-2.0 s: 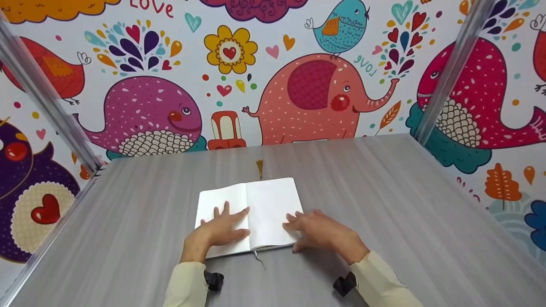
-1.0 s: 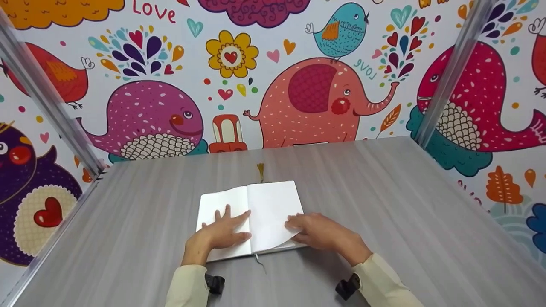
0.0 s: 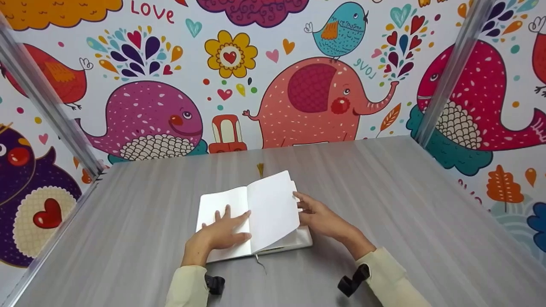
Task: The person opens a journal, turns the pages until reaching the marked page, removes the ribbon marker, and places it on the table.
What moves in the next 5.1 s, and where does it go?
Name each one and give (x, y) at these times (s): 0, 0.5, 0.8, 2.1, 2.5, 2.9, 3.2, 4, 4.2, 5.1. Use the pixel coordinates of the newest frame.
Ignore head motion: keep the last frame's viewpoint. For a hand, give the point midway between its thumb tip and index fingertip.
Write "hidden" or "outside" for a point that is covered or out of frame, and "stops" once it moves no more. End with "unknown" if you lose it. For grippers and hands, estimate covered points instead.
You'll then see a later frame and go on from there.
right hand: (292, 208) (294, 205) (291, 208) (291, 207) (290, 207) (286, 204) (283, 203) (265, 206) (257, 209) (235, 239)

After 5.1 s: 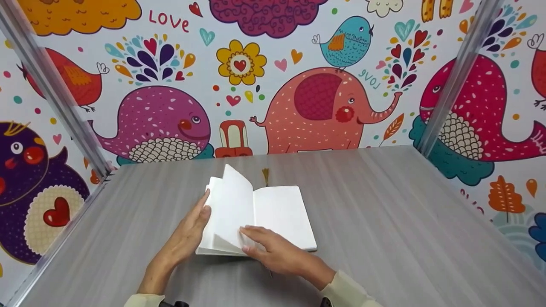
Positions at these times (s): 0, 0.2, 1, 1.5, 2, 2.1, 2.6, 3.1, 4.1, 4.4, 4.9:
left hand: (209, 202) (215, 204) (227, 226) (230, 248) (232, 256) (232, 256) (230, 251) (230, 251) unknown
right hand: (241, 241) (240, 248) (249, 264) (254, 266) (258, 265) unknown

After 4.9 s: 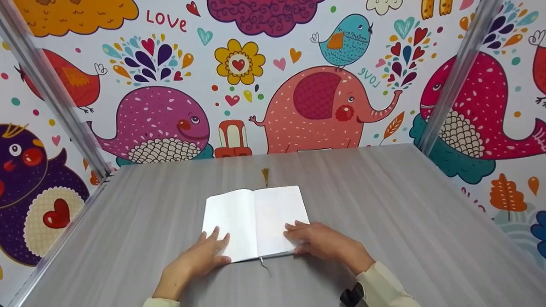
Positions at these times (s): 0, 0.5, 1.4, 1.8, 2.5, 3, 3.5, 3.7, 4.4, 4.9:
right hand: (289, 247) (294, 236) (302, 210) (302, 206) (302, 212) (300, 212) (296, 211) (293, 210) (279, 209) (259, 220)

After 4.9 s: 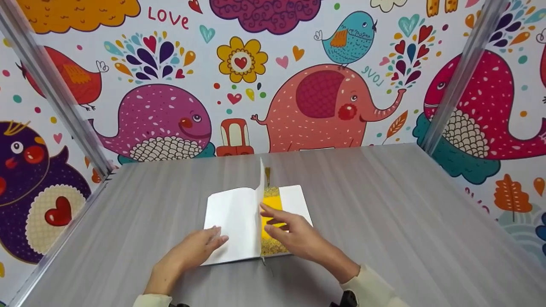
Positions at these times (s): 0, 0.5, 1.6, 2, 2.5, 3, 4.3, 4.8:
left hand: (224, 238) (217, 221) (209, 213) (220, 233) (222, 242) (223, 247) (227, 240) (228, 240)
right hand: (261, 220) (252, 231) (250, 260) (251, 262) unknown

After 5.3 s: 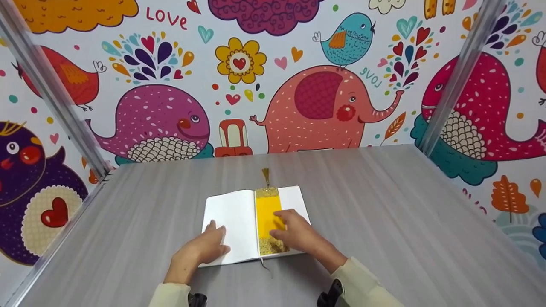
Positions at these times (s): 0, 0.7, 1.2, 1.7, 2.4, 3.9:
yellow bookmark with gold tassel: (270, 220) (269, 220) (268, 221) (268, 216) (268, 216) (293, 202)
right hand: (271, 227) (275, 226) (274, 230) (277, 229) (277, 224) (303, 204)

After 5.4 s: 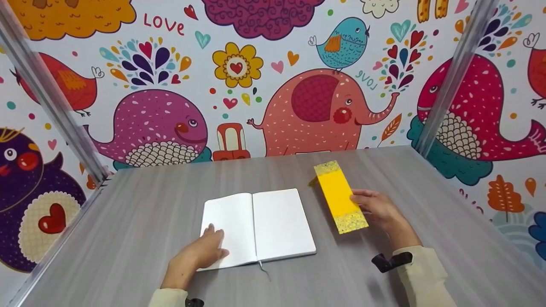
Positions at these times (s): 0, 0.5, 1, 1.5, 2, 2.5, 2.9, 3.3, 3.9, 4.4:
yellow bookmark with gold tassel: (340, 195) (353, 200) (376, 198) (389, 202) (388, 208) stops
right hand: (349, 198) (363, 201) (387, 202) (401, 208) (401, 216) (400, 217) (398, 207) (385, 195) (357, 190) (343, 192)

